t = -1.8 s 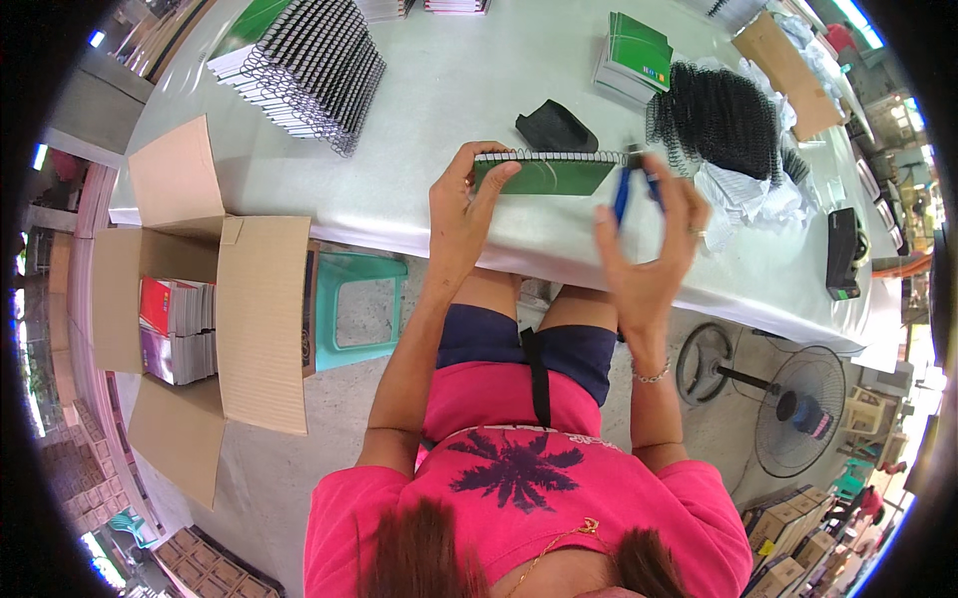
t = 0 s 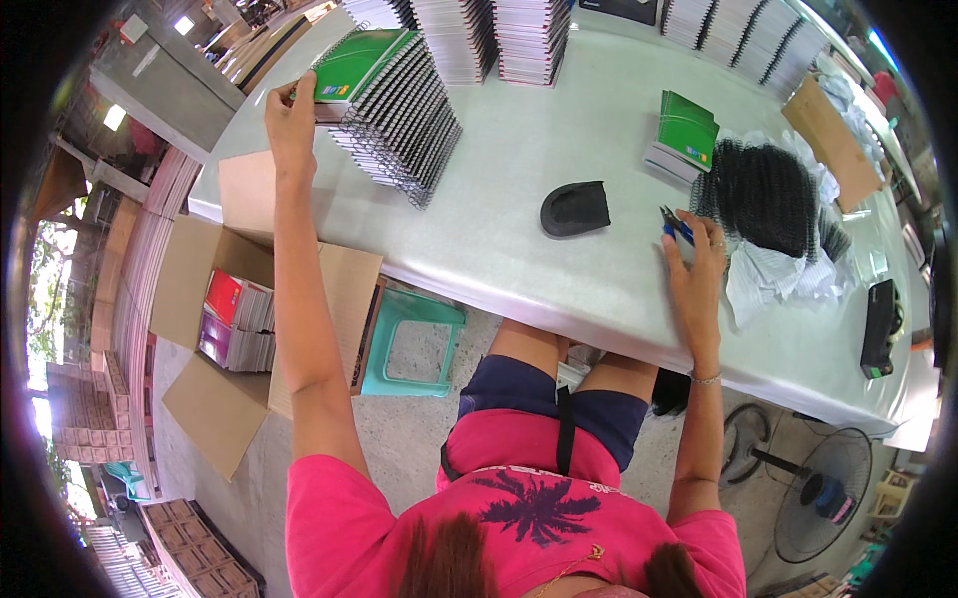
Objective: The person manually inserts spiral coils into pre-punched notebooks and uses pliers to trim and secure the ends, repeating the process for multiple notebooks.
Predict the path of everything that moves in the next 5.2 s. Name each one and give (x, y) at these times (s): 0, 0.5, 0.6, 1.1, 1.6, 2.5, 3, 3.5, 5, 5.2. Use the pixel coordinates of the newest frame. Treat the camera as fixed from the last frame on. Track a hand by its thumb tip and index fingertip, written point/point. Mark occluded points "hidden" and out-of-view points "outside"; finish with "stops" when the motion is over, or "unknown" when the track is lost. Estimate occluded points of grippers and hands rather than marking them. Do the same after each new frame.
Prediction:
green spiral notebook: (687, 135) (687, 135) (687, 135) (696, 126) (685, 142) (577, 253) (575, 249) stops
black spiral coil: hidden hidden hidden hidden hidden hidden hidden (847, 252) (657, 256) (652, 261)
left hand: (310, 71)/(304, 83) (307, 76)/(288, 82) (356, 84)/(330, 80) (630, 186)/(632, 179) (644, 143)/(650, 139) (595, 280)/(578, 241) (607, 269)/(574, 234) (607, 264)/(580, 235) stops
right hand: (670, 239)/(681, 215) (670, 157)/(672, 129) (675, 159)/(676, 133) (683, 156)/(687, 139) (679, 189)/(678, 168) (824, 252)/(842, 253) (819, 247)/(833, 247) (843, 246)/(849, 241) (647, 254)/(640, 234) (640, 256)/(634, 242)

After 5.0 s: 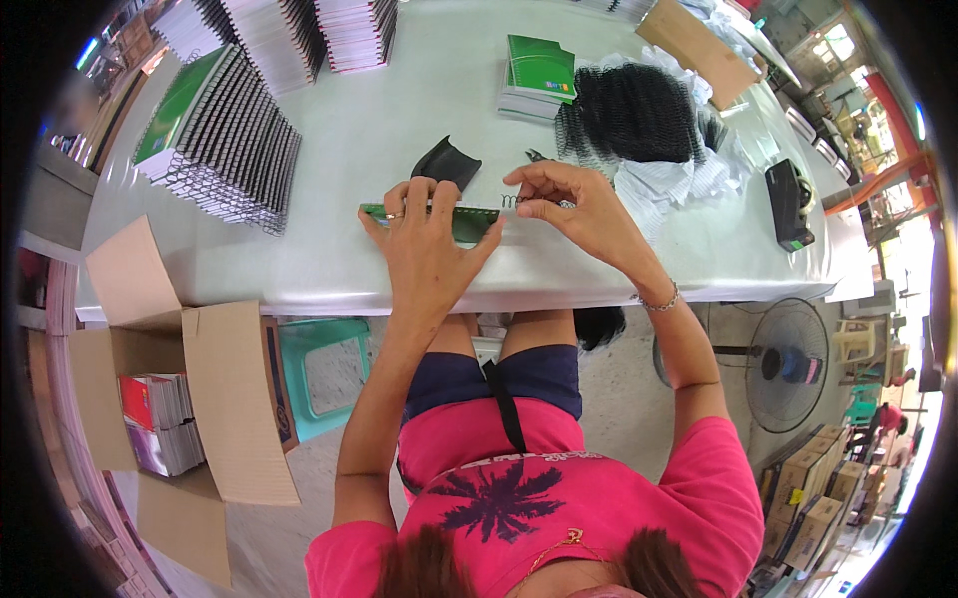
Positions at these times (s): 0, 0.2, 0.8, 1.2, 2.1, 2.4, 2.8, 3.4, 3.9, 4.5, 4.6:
green spiral notebook: (443, 221) (444, 221) (447, 212) (437, 204) (408, 234) (417, 234) (423, 233) (427, 232) (427, 234) (435, 230) (439, 231)
black rubber pad: (446, 164) (446, 164) (446, 164) (446, 164) (467, 166) (497, 185) (509, 168) (514, 214) (524, 245) (515, 209) (515, 196)
black spiral coil: (536, 203) (532, 210) (515, 195) (516, 191) (519, 246) (532, 248) (532, 257) (535, 251) (556, 280) (543, 267) (537, 261)
left hand: (492, 225)/(452, 200) (492, 223)/(453, 200) (473, 207)/(447, 192) (449, 203)/(411, 179) (422, 237)/(390, 218) (433, 240)/(399, 218) (444, 245)/(401, 212) (467, 251)/(406, 213) (462, 248)/(412, 208) stops
right hand: (525, 205)/(512, 186) (518, 209)/(508, 196) (509, 202)/(509, 190) (503, 195)/(505, 187) (483, 209)/(485, 179) (504, 225)/(508, 198) (519, 205)/(519, 186) (539, 238)/(547, 235) (554, 251)/(561, 250) (519, 235)/(526, 219) (527, 229)/(532, 213)

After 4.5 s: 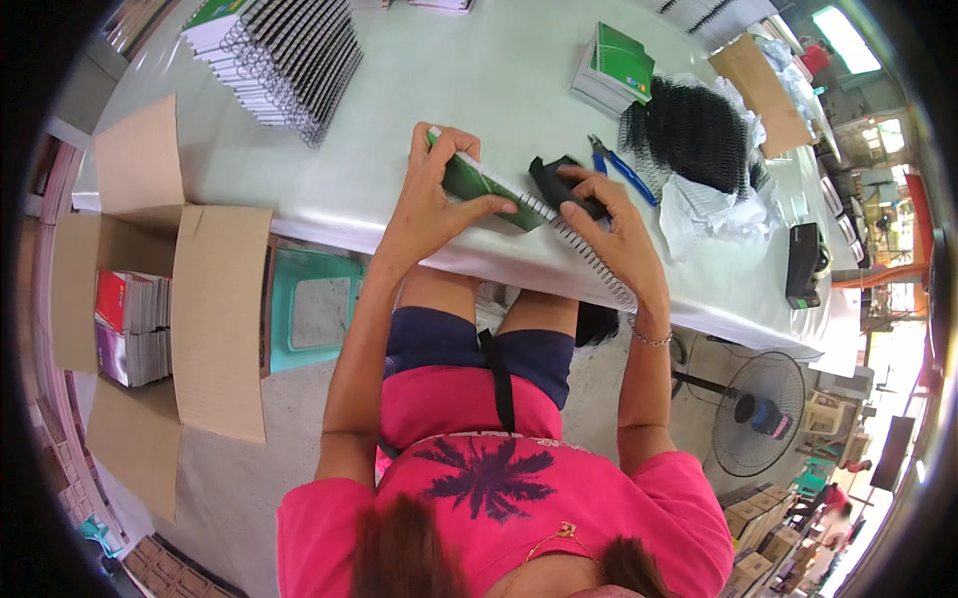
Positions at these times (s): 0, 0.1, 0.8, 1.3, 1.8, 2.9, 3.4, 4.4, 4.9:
green spiral notebook: (485, 184) (489, 186) (488, 189) (487, 190) (487, 188) (490, 195) (491, 198) (519, 183) (517, 181)
black rubber pad: (566, 187) (569, 175) (606, 151) (566, 195) (575, 199) (529, 183) (513, 171) (564, 135) (564, 135)
blue-handled pliers: (617, 166) (617, 166) (617, 166) (617, 166) (617, 166) (617, 166) (617, 166) (608, 172) (648, 164)
black spiral coil: (584, 251) (579, 243) (585, 243) (577, 240) (566, 233) (534, 216) (520, 208) (524, 167) (529, 163)
left hand: (512, 211)/(474, 155) (512, 211)/(474, 155) (515, 215)/(454, 120) (510, 212)/(454, 136) (509, 203)/(454, 133) (508, 217)/(461, 140) (508, 222)/(464, 132) (488, 166)/(462, 145) (489, 172)/(484, 146)
right hand: (565, 214)/(574, 200) (572, 210)/(581, 196) (607, 188)/(608, 187) (578, 212)/(585, 213) (595, 221)/(585, 219) (561, 212)/(550, 202) (545, 206)/(539, 196) (574, 184)/(598, 133) (635, 168)/(656, 139)

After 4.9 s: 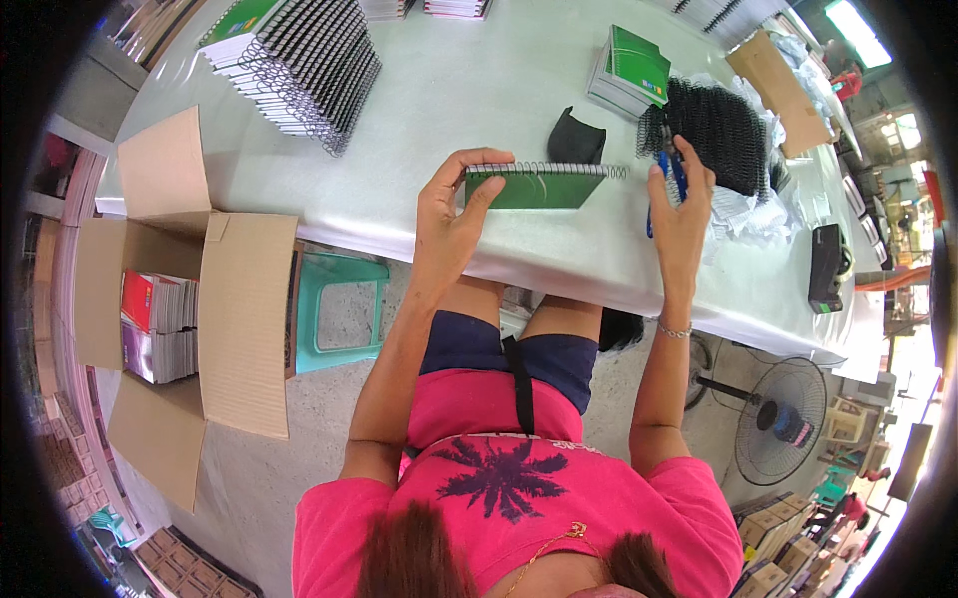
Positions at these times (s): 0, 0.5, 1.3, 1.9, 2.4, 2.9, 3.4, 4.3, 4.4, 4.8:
green spiral notebook: (534, 187) (532, 186) (539, 180) (535, 183) outside hidden outside outside stops
green spiral notebook: (639, 64) (639, 64) (639, 64) (639, 64) (639, 64) (639, 64) (639, 64) (643, 66) (640, 67) (611, 94)
blue-handled pliers: (666, 167) (530, 221) (490, 221) (508, 248) (644, 189) (649, 188) (649, 184) (729, 220) stops
black spiral coil: (546, 169) (547, 167) (548, 162) (524, 163) outside outside outside outside stops
left hand: (507, 179)/(502, 153) (503, 178)/(501, 150) (482, 183)/(497, 160) (473, 191)/(485, 170) (225, 20)/(219, 9) unknown
right hand: (654, 172)/(673, 141) (526, 249)/(539, 188) (489, 246)/(498, 192) (517, 217)/(489, 208) (629, 193)/(636, 169) (629, 195)/(636, 173) (628, 193)/(635, 171) (637, 98)/(636, 81) (639, 99)/(637, 84) (644, 152)/(642, 124)

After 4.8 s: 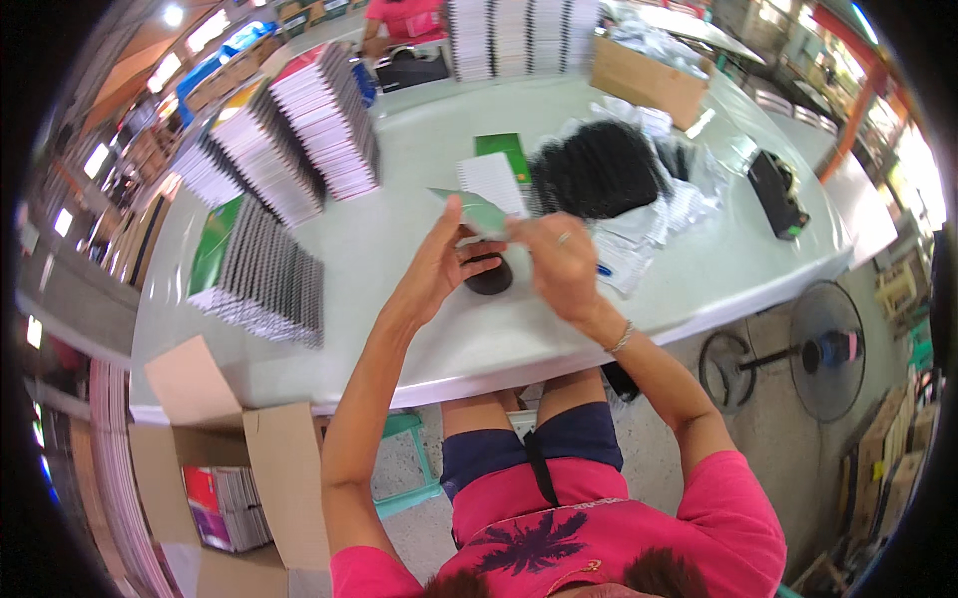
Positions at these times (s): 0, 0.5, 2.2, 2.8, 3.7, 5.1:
green spiral notebook: (482, 214) (528, 95) (502, 152) (467, 190) (454, 303) (459, 298)
black rubber pad: (486, 272) (486, 272) (507, 249) (498, 250) stops
left hand: (456, 198)/(482, 205) (464, 220)/(452, 200) (519, 274)/(497, 229) (451, 199)/(449, 183) (461, 310)/(458, 284) (505, 289)/(473, 280)
right hand: (538, 238)/(519, 220) (560, 140)/(557, 128) (516, 179)/(515, 164) (509, 216)/(493, 198) (666, 160)/(672, 157) (660, 147)/(642, 126)

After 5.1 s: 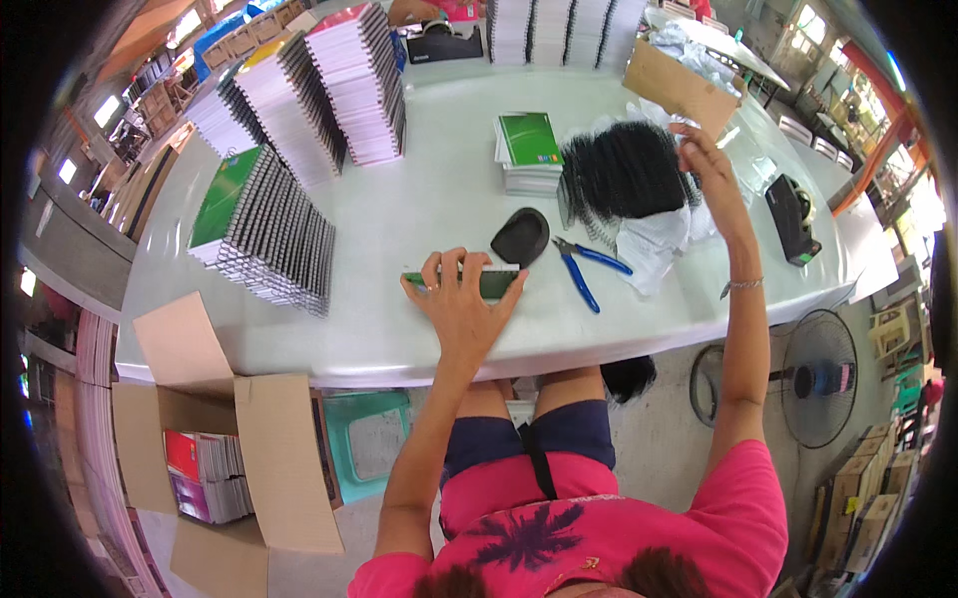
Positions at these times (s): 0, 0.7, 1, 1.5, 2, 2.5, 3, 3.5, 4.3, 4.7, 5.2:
green spiral notebook: (472, 281) (468, 281) (468, 281) (469, 280) (471, 276) (460, 285) (466, 297) (466, 301) (478, 299) stops
black rubber pad: (521, 236) (521, 236) (521, 236) (521, 236) (521, 236) (515, 239) (532, 258) (520, 276) (529, 274) (536, 287) (527, 263)
black spiral coil: (687, 164) (551, 261) (550, 261) (546, 269) (537, 263) (552, 283) (560, 306) (545, 319) (544, 312) (541, 313) (525, 304)
left hand: (519, 277)/(488, 264) (516, 277)/(485, 262) (515, 276)/(487, 262) (517, 278)/(487, 261) (498, 275)/(465, 250) (484, 286)/(441, 270) (494, 304)/(438, 274) (493, 307)/(438, 274) (493, 308)/(439, 265) (499, 310)/(429, 258) (498, 310)/(431, 253)
right hand: (687, 155)/(670, 132) (540, 269)/(532, 253) (540, 270)/(534, 254) (534, 273)/(527, 261) (521, 267)/(521, 259) (521, 262)/(520, 247) (556, 275)/(539, 269) (538, 295)/(530, 286) (540, 296)/(542, 287) (555, 305)/(546, 290) (569, 270)/(542, 273)

